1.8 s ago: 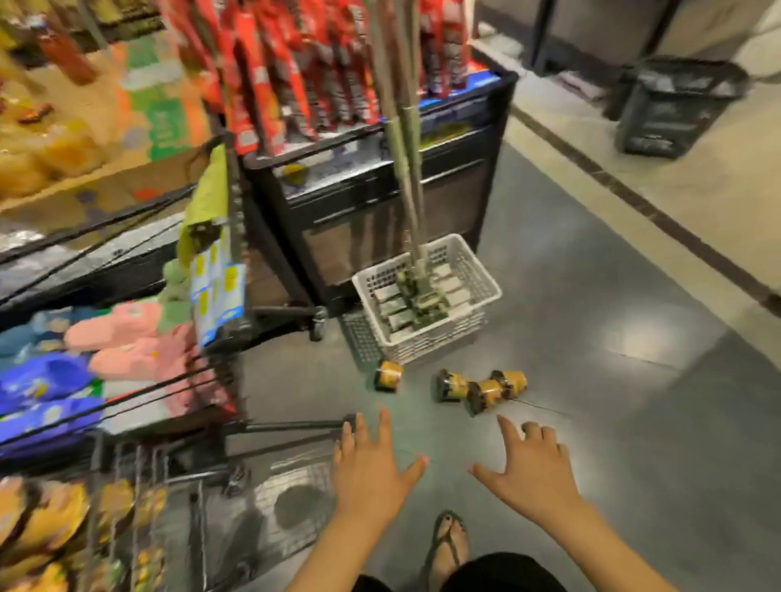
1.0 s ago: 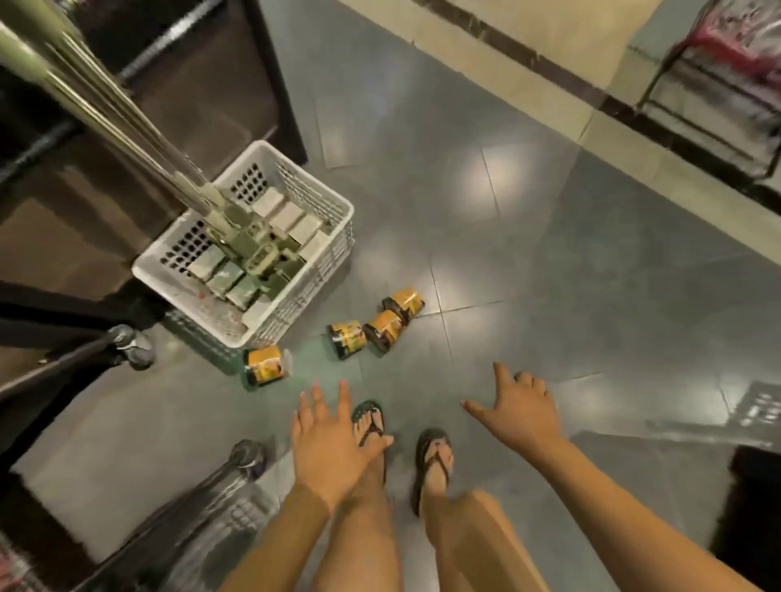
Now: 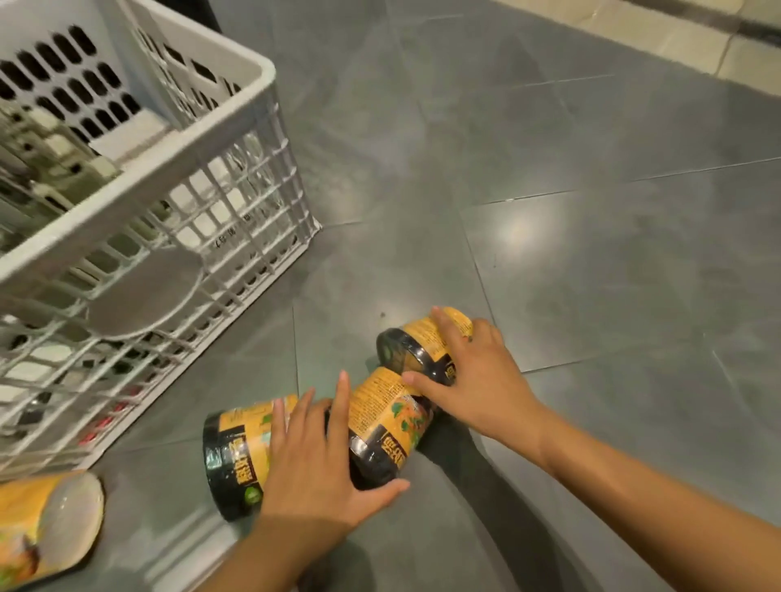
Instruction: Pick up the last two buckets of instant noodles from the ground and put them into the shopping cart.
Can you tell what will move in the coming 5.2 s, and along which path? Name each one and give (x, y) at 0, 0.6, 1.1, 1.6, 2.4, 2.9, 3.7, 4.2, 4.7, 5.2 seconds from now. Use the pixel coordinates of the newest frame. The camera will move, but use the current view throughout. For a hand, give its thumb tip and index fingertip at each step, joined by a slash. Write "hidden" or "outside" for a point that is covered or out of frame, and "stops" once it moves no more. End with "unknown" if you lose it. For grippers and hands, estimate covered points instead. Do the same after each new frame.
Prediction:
yellow instant noodle bucket with black lid: (425, 344) (527, 333) (526, 322) (538, 378) hidden hidden hidden hidden hidden hidden
yellow instant noodle bucket with black lid: (383, 424) (428, 353) (446, 359) (406, 378) hidden hidden hidden hidden hidden hidden
left hand: (411, 476)/(339, 372) (479, 353)/(427, 285) (489, 410)/(447, 303) (465, 428)/(394, 323) unknown
right hand: (406, 372)/(434, 305) (549, 333)/(563, 310) (495, 363)/(555, 274) (512, 429)/(544, 326) unknown

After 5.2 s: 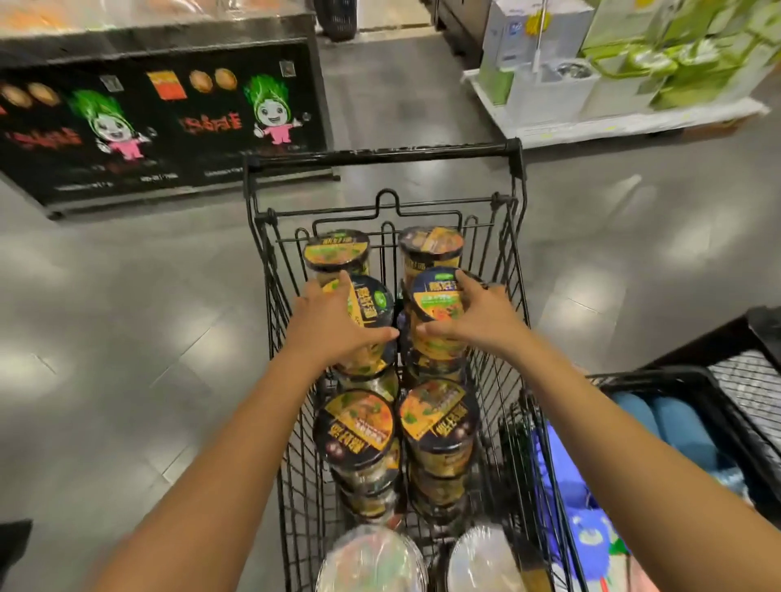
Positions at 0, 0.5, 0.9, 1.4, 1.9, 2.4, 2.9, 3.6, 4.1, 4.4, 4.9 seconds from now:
yellow instant noodle bucket with black lid: (438, 311) (436, 317) (436, 318) (432, 331) stops
yellow instant noodle bucket with black lid: (361, 320) (361, 326) (357, 327) (352, 340) stops
left hand: (399, 329)/(342, 269) (398, 327)/(349, 284) (392, 343)/(340, 288) outside/(387, 493) outside outside outside outside outside outside outside
right hand: (418, 327)/(456, 270) (414, 332)/(448, 282) (422, 355)/(478, 295) outside/(541, 591) outside unknown

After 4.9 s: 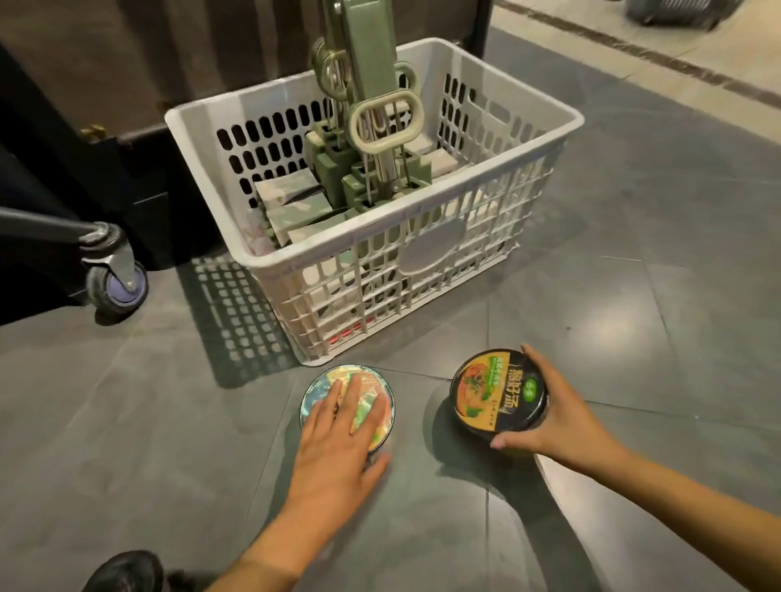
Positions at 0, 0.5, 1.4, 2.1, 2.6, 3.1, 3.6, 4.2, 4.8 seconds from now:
yellow instant noodle bucket with black lid: (499, 394) (525, 421) (464, 432) hidden hidden hidden hidden hidden hidden
yellow instant noodle bucket with black lid: (347, 410) (352, 409) (358, 460) hidden hidden hidden hidden hidden hidden
left hand: (390, 461)/(380, 399) (406, 438)/(350, 353) (410, 481)/(352, 396) unknown
right hand: (489, 449)/(514, 345) (508, 483)/(533, 359) (443, 488)/(449, 369) unknown

